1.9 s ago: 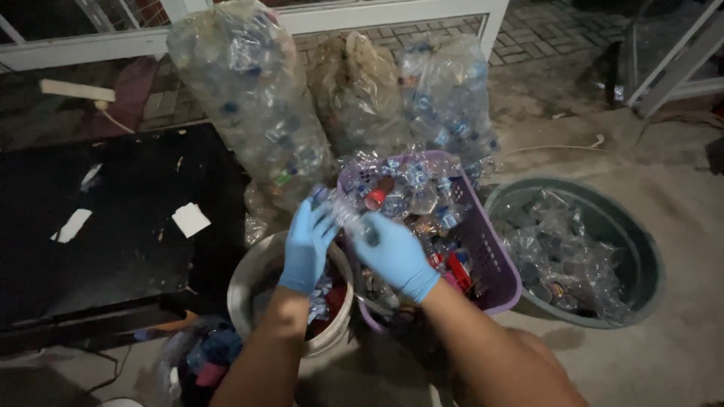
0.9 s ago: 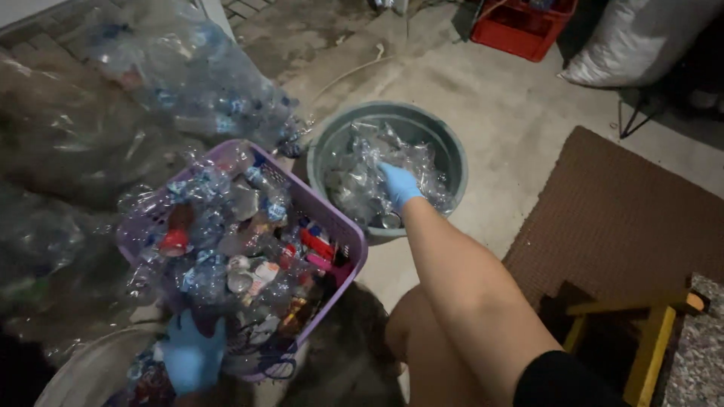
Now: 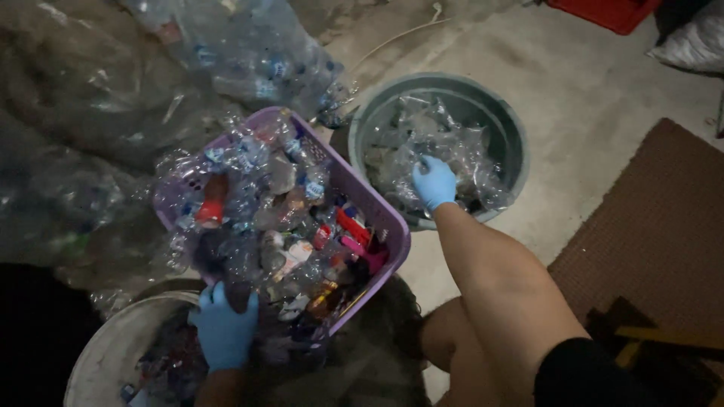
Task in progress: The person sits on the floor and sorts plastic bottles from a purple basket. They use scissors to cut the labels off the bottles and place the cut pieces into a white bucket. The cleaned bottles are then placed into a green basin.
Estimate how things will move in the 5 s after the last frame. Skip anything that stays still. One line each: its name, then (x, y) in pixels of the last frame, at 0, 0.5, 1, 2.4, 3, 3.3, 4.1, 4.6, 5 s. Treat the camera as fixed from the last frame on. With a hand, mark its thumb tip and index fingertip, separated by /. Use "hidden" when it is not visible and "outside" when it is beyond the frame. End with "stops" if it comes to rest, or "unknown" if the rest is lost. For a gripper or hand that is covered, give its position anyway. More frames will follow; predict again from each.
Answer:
clear water bottle with blue neck: hidden (242, 258) (242, 258) (138, 308) (88, 345) (102, 339) (92, 363) (144, 336) (136, 353)
dark-handled scissors: (300, 304) (300, 304) (300, 304) (300, 304) (300, 304) (300, 304) (300, 304) (301, 304) (274, 291)
blue and yellow bottle label: hidden hidden hidden (97, 357) outside (22, 374) outside (78, 366) (45, 396)
left hand: (255, 298)/(220, 285) (252, 297)/(218, 285) (250, 291)/(214, 283) (139, 399)/(113, 365) outside/(62, 365) outside/(58, 336) outside/(53, 380) (70, 387)/(116, 335) outside/(62, 366)
right hand: (417, 168)/(422, 159) (331, 194)/(325, 160) (303, 190)/(294, 173) (177, 365)/(138, 323) (292, 345)/(295, 308) (296, 337)/(302, 311) (285, 318)/(289, 306) (295, 323)/(298, 313) (256, 313)/(241, 299)

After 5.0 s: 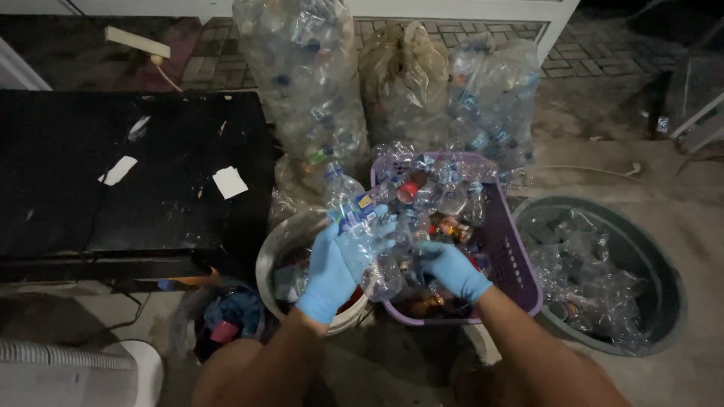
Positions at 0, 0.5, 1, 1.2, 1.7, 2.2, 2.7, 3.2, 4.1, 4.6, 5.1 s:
clear water bottle with blue neck: (362, 232) (356, 228) (361, 234) (363, 234) (359, 234) (352, 233) (338, 226) (337, 221) (339, 226) (341, 225) (371, 226)
dark-handled scissors: (421, 271) (407, 280) (407, 279) (405, 279) (402, 278) (399, 281) (416, 265) (413, 273) (410, 296) (411, 295) hidden
blue and yellow bottle label: (355, 210) (347, 207) (355, 216) (357, 217) (354, 218) (348, 216) (333, 206) (331, 203) (333, 210) (335, 207) (367, 211)
left hand: (333, 217)/(364, 204) (338, 216)/(362, 209) (356, 231)/(365, 216) (358, 231)/(370, 221) (358, 233)/(368, 215) (350, 228)/(360, 215) (329, 208)/(350, 202) (327, 200)/(353, 198) (334, 210)/(352, 207) (338, 209)/(336, 203) (369, 223)/(335, 195)
right hand: (423, 270)/(416, 255) (417, 287)/(389, 288) (410, 286)/(385, 284) (407, 289)/(388, 291) (404, 292)/(385, 288) (401, 296)/(385, 293) (409, 278)/(399, 267) (421, 290)/(424, 285) (416, 311)/(421, 305) (403, 275)/(407, 258) (383, 232)/(384, 211)

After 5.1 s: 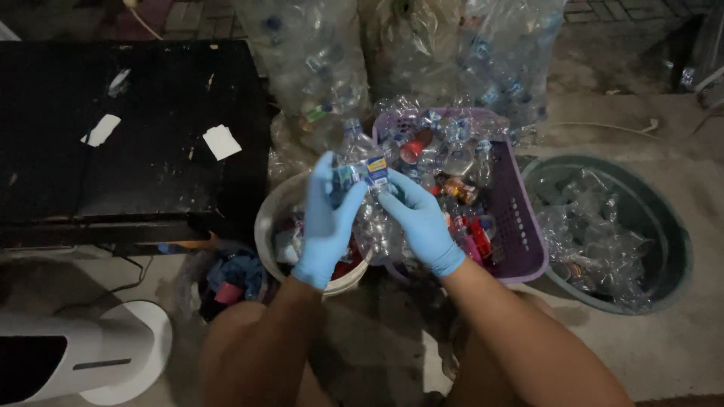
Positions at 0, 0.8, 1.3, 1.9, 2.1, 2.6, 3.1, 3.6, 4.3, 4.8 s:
left hand: (365, 186)/(328, 154) (366, 191)/(356, 188) (359, 186)/(351, 190) (335, 172)/(335, 180) (347, 175)/(343, 178) (365, 186)/(355, 184) (366, 184)/(350, 177) (351, 180)/(346, 180) (348, 177)/(340, 174) (353, 178)/(347, 176)
right hand: (380, 196)/(382, 173) (374, 203)/(387, 167) (379, 201)/(389, 169) (381, 206)/(392, 157) (344, 241)/(388, 173) (358, 231)/(396, 166) (363, 225)/(381, 174) (363, 228)/(379, 181) (374, 232)/(382, 184) (379, 226)/(383, 180)

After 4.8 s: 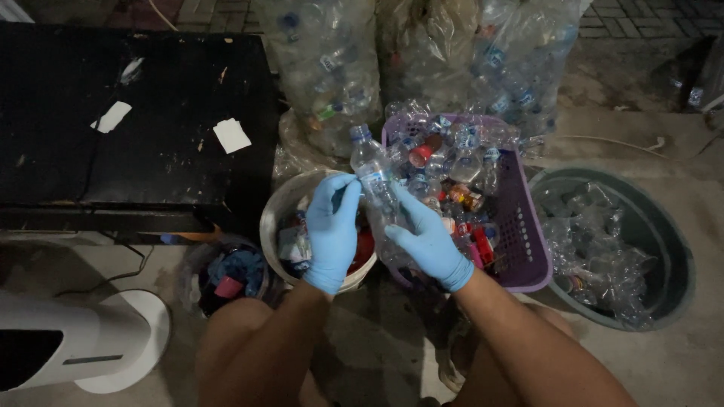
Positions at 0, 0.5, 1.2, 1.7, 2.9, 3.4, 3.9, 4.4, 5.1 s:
blue and yellow bottle label: (372, 177) (371, 179) (368, 190) (370, 197) (361, 193) (363, 195) (361, 192) (362, 195) (363, 188)
right hand: (387, 231)/(391, 185) (395, 224)/(398, 165) (378, 218)/(407, 161) (379, 227)/(418, 163) (383, 227)/(399, 165) (388, 228)/(393, 169) (384, 229)/(394, 172) (387, 231)/(389, 177) (403, 224)/(393, 180)

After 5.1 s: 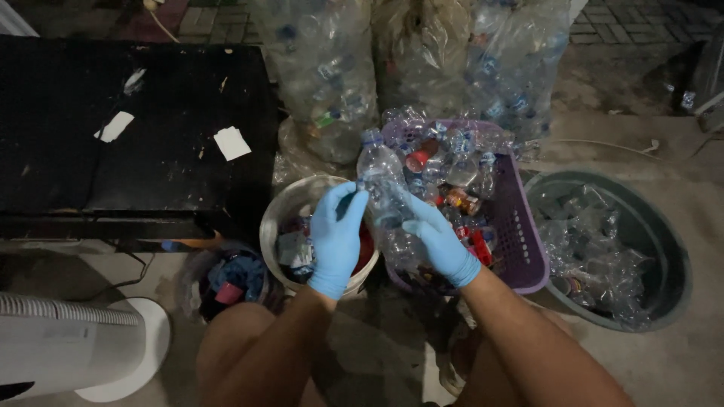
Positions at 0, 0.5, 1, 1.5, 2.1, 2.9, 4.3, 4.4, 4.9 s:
clear water bottle with blue neck: (388, 201) (389, 199) (387, 194) (387, 195) (396, 198) (354, 282) (374, 237) (374, 237) (366, 248)
blue and yellow bottle label: (364, 191) (357, 190) (361, 199) (356, 188) (343, 230) hidden hidden hidden hidden
left hand: (369, 194)/(357, 188) (353, 186)/(352, 182) (356, 189)/(351, 185) (356, 183)/(356, 184) (351, 206)/(338, 200) (317, 210)/(354, 181) (375, 204)/(366, 202) (381, 201)/(363, 195) (351, 188)/(382, 180)
right hand: (403, 227)/(393, 184) (412, 211)/(406, 168) (377, 238)/(410, 165) (381, 238)/(410, 167) (384, 229)/(415, 165) (401, 321)/(376, 325) (370, 253)/(375, 248) (368, 252)/(374, 246) (376, 253)/(355, 271)

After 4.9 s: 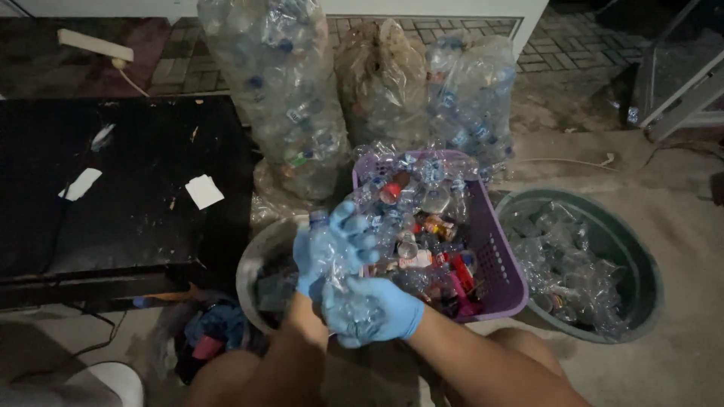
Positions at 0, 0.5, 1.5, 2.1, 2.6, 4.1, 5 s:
clear water bottle with blue neck: (339, 275) (338, 252) (349, 269) (359, 239) (450, 200) (571, 287) hidden
left hand: (320, 216)/(349, 206) (343, 208)/(343, 219) (346, 230)/(341, 238) (367, 205)/(358, 207) (375, 254)/(355, 239) (386, 260)/(364, 242) (380, 257)/(364, 235)
right hand: (350, 278)/(331, 299) (327, 278)/(330, 267) (347, 282)/(354, 276) (355, 264)/(370, 258) (445, 212)/(450, 212) (572, 285)/(579, 291) (464, 164)/(486, 168)

